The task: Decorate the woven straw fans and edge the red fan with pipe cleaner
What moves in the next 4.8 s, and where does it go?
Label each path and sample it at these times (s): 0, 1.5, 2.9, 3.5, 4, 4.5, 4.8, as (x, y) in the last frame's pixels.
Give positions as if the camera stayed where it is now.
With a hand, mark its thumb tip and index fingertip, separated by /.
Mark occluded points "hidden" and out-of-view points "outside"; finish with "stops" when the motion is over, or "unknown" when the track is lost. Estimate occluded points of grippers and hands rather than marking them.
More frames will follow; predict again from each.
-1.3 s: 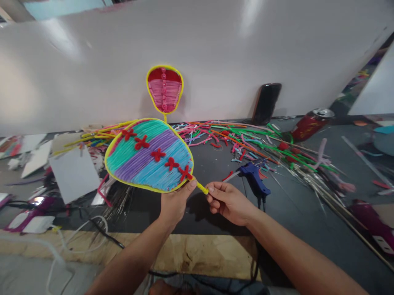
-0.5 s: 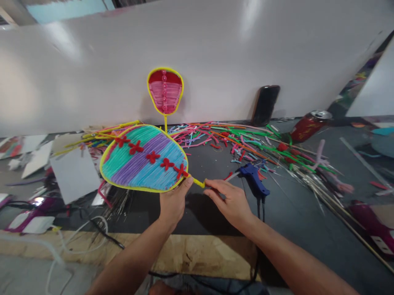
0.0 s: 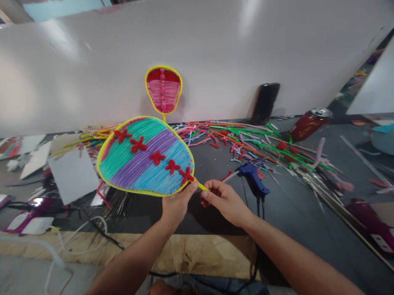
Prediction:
teal, purple and blue striped fan with red flowers: (147, 157) (161, 162) (163, 154) (170, 149) (196, 158) (258, 131) (246, 137)
left hand: (196, 183)/(193, 179) (196, 181)/(190, 176) (197, 183)/(192, 176) (198, 188)/(194, 180) (205, 212)/(205, 201) (209, 194)/(209, 190) (212, 190)/(208, 187)
right hand: (201, 193)/(204, 194) (203, 195)/(203, 194) (204, 196)/(205, 200) (204, 197)/(200, 201) (226, 173)/(217, 169) (255, 154)/(258, 146) (246, 156)/(248, 152)

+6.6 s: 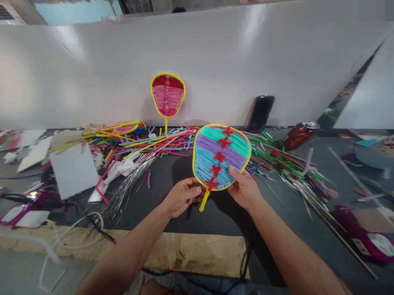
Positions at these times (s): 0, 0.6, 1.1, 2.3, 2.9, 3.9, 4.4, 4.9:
teal, purple and blue striped fan with red flowers: (221, 157) (220, 160) (209, 166) (178, 145) (182, 145) (196, 136) (192, 142) (191, 152)
left hand: (203, 189)/(205, 184) (205, 195)/(207, 190) (196, 192)/(198, 179) (183, 172)/(179, 162) (185, 174)/(182, 162) (190, 179)/(192, 164) (189, 180)/(189, 170) (187, 179)/(186, 170)
right hand: (228, 166)/(227, 161) (225, 171)/(224, 162) (224, 173)/(220, 170) (196, 194)/(195, 200) (201, 190)/(192, 193) (208, 188)/(200, 190) (204, 191)/(199, 196) (198, 196)/(192, 198)

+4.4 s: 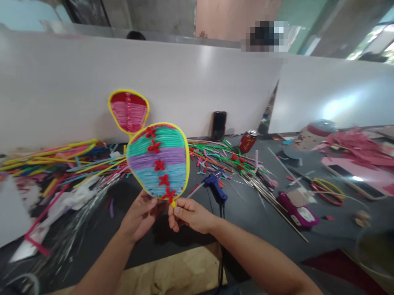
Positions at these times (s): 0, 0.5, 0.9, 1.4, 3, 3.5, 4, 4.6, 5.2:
teal, purple and blue striped fan with red flowers: (159, 161) (159, 170) (174, 177) (169, 191) (107, 190) (122, 212) (173, 175) (175, 166) (162, 159)
left hand: (159, 200)/(158, 189) (157, 199)/(155, 190) (166, 207)/(167, 194) (148, 186)/(150, 176) (126, 168)/(130, 160) (132, 189)/(157, 182) (152, 182)/(168, 182) (169, 197)/(173, 193) (165, 191)/(169, 187)
right hand: (174, 209)/(171, 215) (170, 215)/(164, 219) (193, 180)/(190, 176) (189, 187)/(186, 181) (191, 188)/(188, 183) (179, 181)/(179, 168) (195, 152)/(194, 154) (198, 149)/(195, 150) (175, 173)/(174, 172)

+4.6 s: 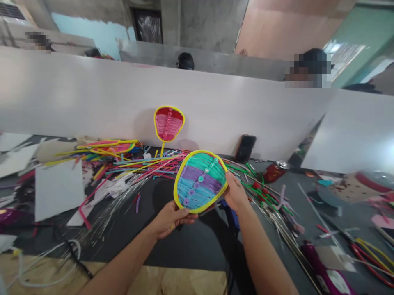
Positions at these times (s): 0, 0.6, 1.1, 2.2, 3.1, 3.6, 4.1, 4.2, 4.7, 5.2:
teal, purple and blue striped fan with red flowers: (201, 181) (190, 172) (191, 174) (211, 192) (211, 174) (234, 177) (278, 183) (305, 187) (314, 166) (292, 146)
left hand: (191, 209)/(194, 206) (188, 202)/(190, 198) (189, 202)/(190, 199) (197, 219)/(199, 218) (182, 193)/(186, 180) (188, 187)/(192, 164) (223, 201)/(222, 205) (238, 204)/(235, 205) (262, 223)/(258, 223) (238, 221)/(236, 210)
right hand: (226, 172)/(221, 171) (200, 189)/(198, 186) (212, 178)/(214, 175) (239, 171)/(231, 171) (273, 181)/(243, 166) (264, 190)/(266, 181) (340, 204)/(326, 187) (379, 222)/(343, 194) (268, 219)/(259, 212) unknown

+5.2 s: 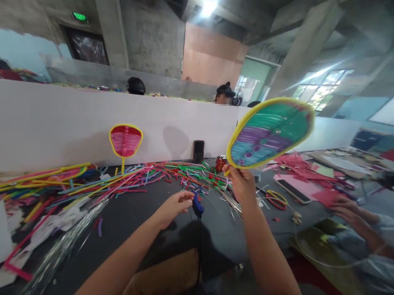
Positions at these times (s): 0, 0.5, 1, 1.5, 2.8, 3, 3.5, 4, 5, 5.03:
teal, purple and blue striped fan with red flowers: (210, 141) (200, 134) (166, 152) (155, 161) (166, 189) (168, 192) (161, 206) (162, 208) (182, 175) (181, 177)
left hand: (194, 200)/(194, 196) (177, 184)/(159, 160) (175, 182)/(152, 159) (150, 168)/(153, 164) (154, 175)/(158, 170) (156, 177)/(160, 170) (155, 180)/(161, 176) (156, 181)/(162, 180) (167, 207)/(174, 204) (167, 208)/(174, 205)

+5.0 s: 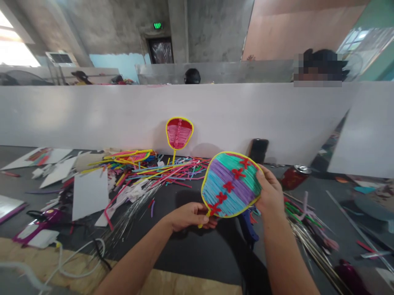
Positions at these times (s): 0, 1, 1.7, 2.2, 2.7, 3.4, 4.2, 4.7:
teal, purple and blue striped fan with red flowers: (231, 184) (198, 176) (212, 181) (222, 137) (208, 137) (209, 137) stops
left hand: (210, 220)/(218, 217) (196, 201)/(200, 203) (204, 209)/(207, 204) (198, 215)/(204, 210) (197, 214)/(204, 214) (198, 213)/(204, 214) (198, 212)/(204, 214) (200, 210)/(199, 197)
right hand: (257, 170)/(257, 166) (268, 169)/(263, 185) (237, 179)/(237, 177) (240, 138)/(244, 140) (221, 134)/(223, 134) (218, 145)/(220, 144) (218, 154)/(221, 151) (243, 167)/(244, 168)

